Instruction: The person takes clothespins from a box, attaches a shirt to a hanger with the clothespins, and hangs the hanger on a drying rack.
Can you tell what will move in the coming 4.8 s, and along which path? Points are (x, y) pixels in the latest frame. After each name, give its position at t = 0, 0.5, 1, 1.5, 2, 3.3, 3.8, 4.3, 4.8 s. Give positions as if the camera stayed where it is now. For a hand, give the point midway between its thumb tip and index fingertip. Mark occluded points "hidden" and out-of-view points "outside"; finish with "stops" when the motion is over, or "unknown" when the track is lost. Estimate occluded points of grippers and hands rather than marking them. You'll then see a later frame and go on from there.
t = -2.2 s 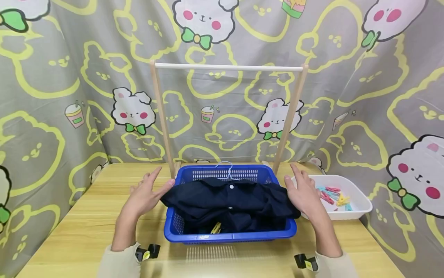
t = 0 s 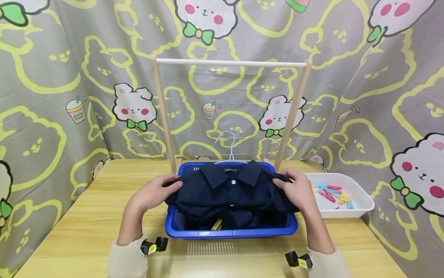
navy shirt on a light blue hanger: (232, 195) (233, 192) stops
left hand: (180, 181) (181, 175) (182, 171) (183, 168) (182, 170) (181, 170) (181, 171) (180, 178) (179, 180)
right hand: (278, 179) (279, 172) (280, 169) (282, 168) (288, 167) (293, 163) (292, 163) (290, 163) (289, 165)

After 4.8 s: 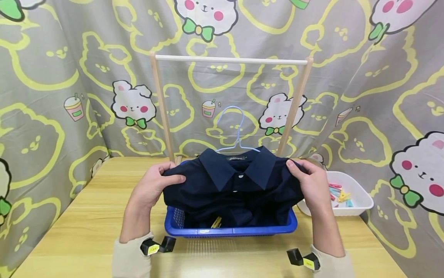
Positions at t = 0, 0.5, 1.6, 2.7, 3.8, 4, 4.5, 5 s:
right hand: (289, 164) (300, 162) (316, 167) (327, 190) (327, 197) stops

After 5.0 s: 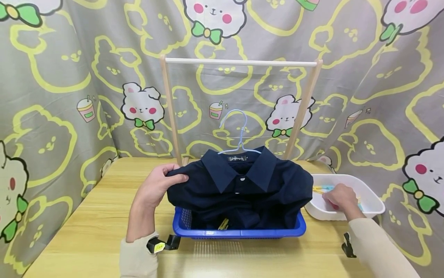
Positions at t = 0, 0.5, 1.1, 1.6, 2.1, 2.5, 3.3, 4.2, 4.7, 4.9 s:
red clothespin: hidden (335, 206) (335, 199) (327, 178) (313, 162) (305, 149) (289, 139) (266, 137) (253, 139) (247, 141)
right hand: (334, 199) (336, 199) (336, 197) (328, 172) (314, 154) (307, 141) (291, 129) (268, 128) (254, 130) (250, 131)

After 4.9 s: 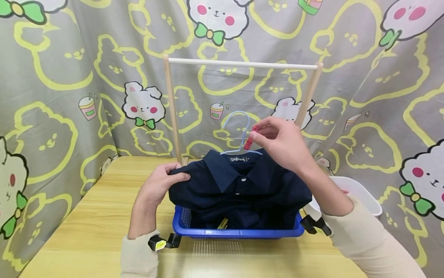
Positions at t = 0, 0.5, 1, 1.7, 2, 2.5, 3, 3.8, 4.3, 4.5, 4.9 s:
red clothespin: (249, 141) (234, 145) (220, 151) (207, 158) (206, 159) stops
right hand: (252, 132) (235, 139) (222, 150) (209, 158) (206, 161) (206, 162) (205, 163) (209, 162) (208, 162) (206, 162) (199, 162)

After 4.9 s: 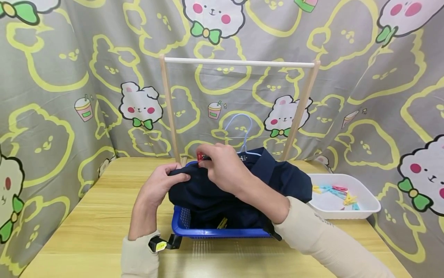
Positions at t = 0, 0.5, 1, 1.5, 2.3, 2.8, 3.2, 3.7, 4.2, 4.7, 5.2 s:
right hand: (197, 162) (197, 159) (204, 154) (220, 152) (253, 146) (276, 140) (291, 143) (305, 149) (312, 160) (318, 175) (320, 187)

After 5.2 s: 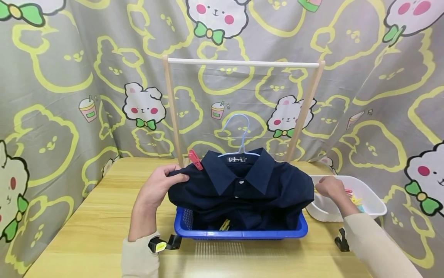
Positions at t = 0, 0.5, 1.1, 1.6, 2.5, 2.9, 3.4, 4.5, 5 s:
yellow clothespin: hidden hidden hidden (319, 198) (321, 200) (321, 200) (320, 199) (320, 190) (322, 183)
right hand: (324, 189) (321, 193) (322, 195) (326, 196) (326, 202) (329, 200) (331, 206) (329, 197) (329, 189)

